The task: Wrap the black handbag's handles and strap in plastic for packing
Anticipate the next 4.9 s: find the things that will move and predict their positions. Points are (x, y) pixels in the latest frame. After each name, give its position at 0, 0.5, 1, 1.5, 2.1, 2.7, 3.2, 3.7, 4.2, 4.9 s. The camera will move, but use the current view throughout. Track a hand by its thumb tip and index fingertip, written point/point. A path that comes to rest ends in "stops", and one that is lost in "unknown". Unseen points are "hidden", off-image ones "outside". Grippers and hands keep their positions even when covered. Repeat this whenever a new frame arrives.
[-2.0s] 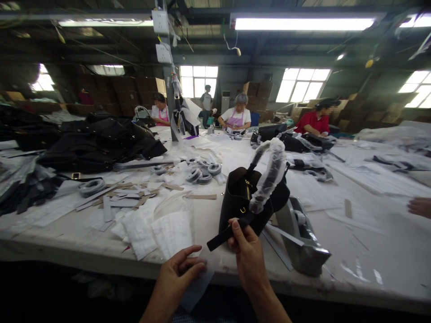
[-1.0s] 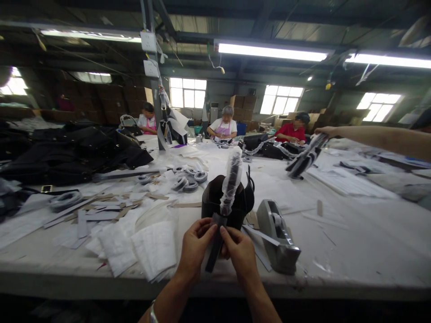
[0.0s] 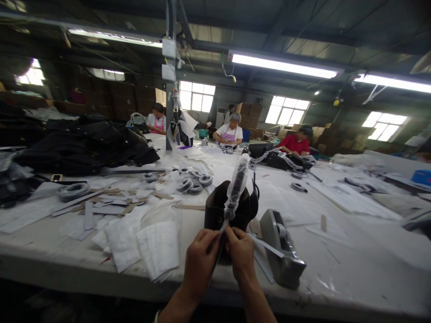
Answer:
translucent plastic sheet: (219, 244) (220, 239) (215, 252) (219, 239) (220, 239) (220, 240) (221, 241) (222, 244) (220, 245) (217, 250)
left hand: (219, 238)/(224, 234) (220, 254)/(227, 245) (219, 238)/(220, 244) (222, 242)/(216, 242) (222, 244)/(217, 243) (221, 244)/(220, 245) (221, 243)/(220, 247) (220, 241)/(217, 261) stops
right hand: (226, 224)/(226, 241) (223, 228)/(225, 247) (223, 228)/(224, 246) (298, 246)/(293, 248) (302, 270)/(296, 272) (228, 234)/(227, 247) (228, 238)/(223, 245) (224, 240)/(221, 245) (220, 240)/(216, 242) (231, 227)/(215, 240)

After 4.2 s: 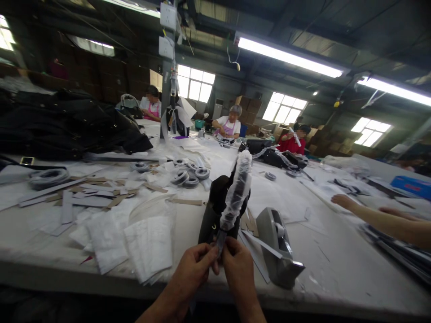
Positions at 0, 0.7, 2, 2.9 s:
translucent plastic sheet: (218, 247) (216, 253) (180, 207) hidden
left hand: (219, 244)/(215, 266) (218, 246)/(215, 263) (162, 218)/(167, 212) (219, 210)/(224, 190)
right hand: (219, 241)/(214, 242) (233, 228)/(214, 242) (258, 128)/(258, 127) (223, 148)/(215, 143)

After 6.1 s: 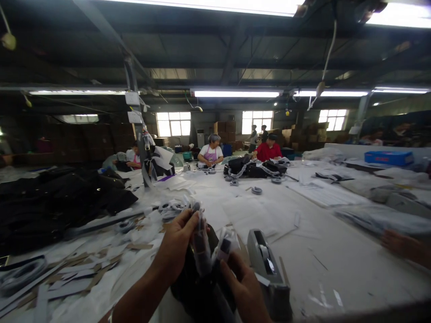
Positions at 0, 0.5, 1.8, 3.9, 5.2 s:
black handbag: (205, 280) (190, 282) (181, 292) (188, 262) (190, 280)
white and brown cardboard strip: (261, 280) (261, 280) (261, 280) (252, 274) (199, 243)
left hand: (203, 212)/(205, 215) (198, 220)/(197, 218) (179, 228)/(181, 223) (189, 211)/(190, 205) (186, 235)/(188, 226)

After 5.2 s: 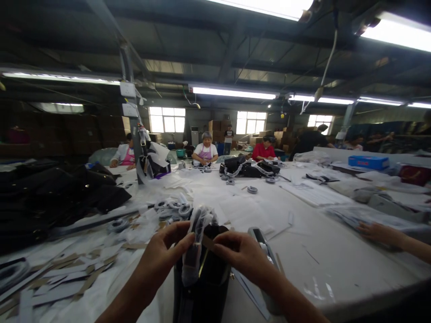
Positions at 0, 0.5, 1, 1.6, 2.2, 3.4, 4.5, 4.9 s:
black handbag: (202, 280) (201, 286) (198, 291) (198, 287) (201, 284) (208, 286) (206, 283) (209, 283)
white and brown cardboard strip: (209, 242) (202, 241) (200, 242) (197, 243) (189, 245) (191, 249) (197, 249) (198, 250)
left hand: (196, 234)/(196, 225) (195, 235)/(196, 221) (193, 237)/(185, 215) (193, 237)/(180, 217) (193, 249)/(193, 237) (193, 264)/(190, 235) (201, 251)/(193, 240) (201, 253)/(193, 239)
right hand: (213, 246)/(211, 247) (206, 244)/(192, 239) unknown

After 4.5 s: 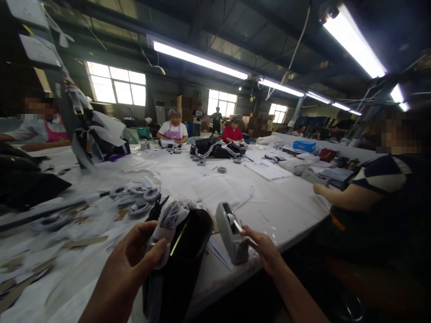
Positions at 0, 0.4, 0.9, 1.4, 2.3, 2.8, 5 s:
black handbag: (176, 265) (178, 268) (178, 258) (181, 261) (176, 263) (185, 261) (186, 228)
white and brown cardboard strip: (164, 235) (165, 237) (181, 237) (182, 241) (173, 239) (167, 239) hidden
left hand: (170, 236)/(161, 225) (171, 237)/(160, 224) (186, 240)/(175, 230) (186, 250)/(178, 236) (176, 246)/(164, 229) (159, 249)/(157, 234) (72, 206)/(66, 211)
right hand: (246, 225)/(240, 230) (248, 249)/(246, 252) (206, 247)/(204, 258) (185, 244)/(189, 246) (186, 234)/(171, 227) (171, 222)/(170, 230) unknown

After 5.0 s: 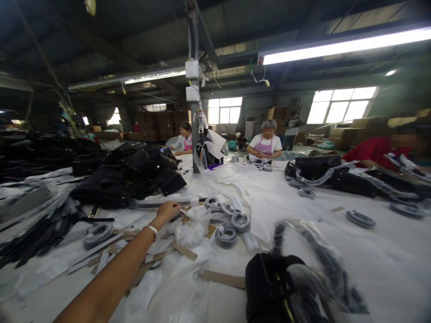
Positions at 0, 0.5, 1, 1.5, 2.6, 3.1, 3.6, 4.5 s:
hang tags on a string: (192, 215) (166, 231) hidden hidden hidden hidden hidden hidden
left hand: (183, 206)/(180, 209) (176, 192)/(177, 199) outside unknown

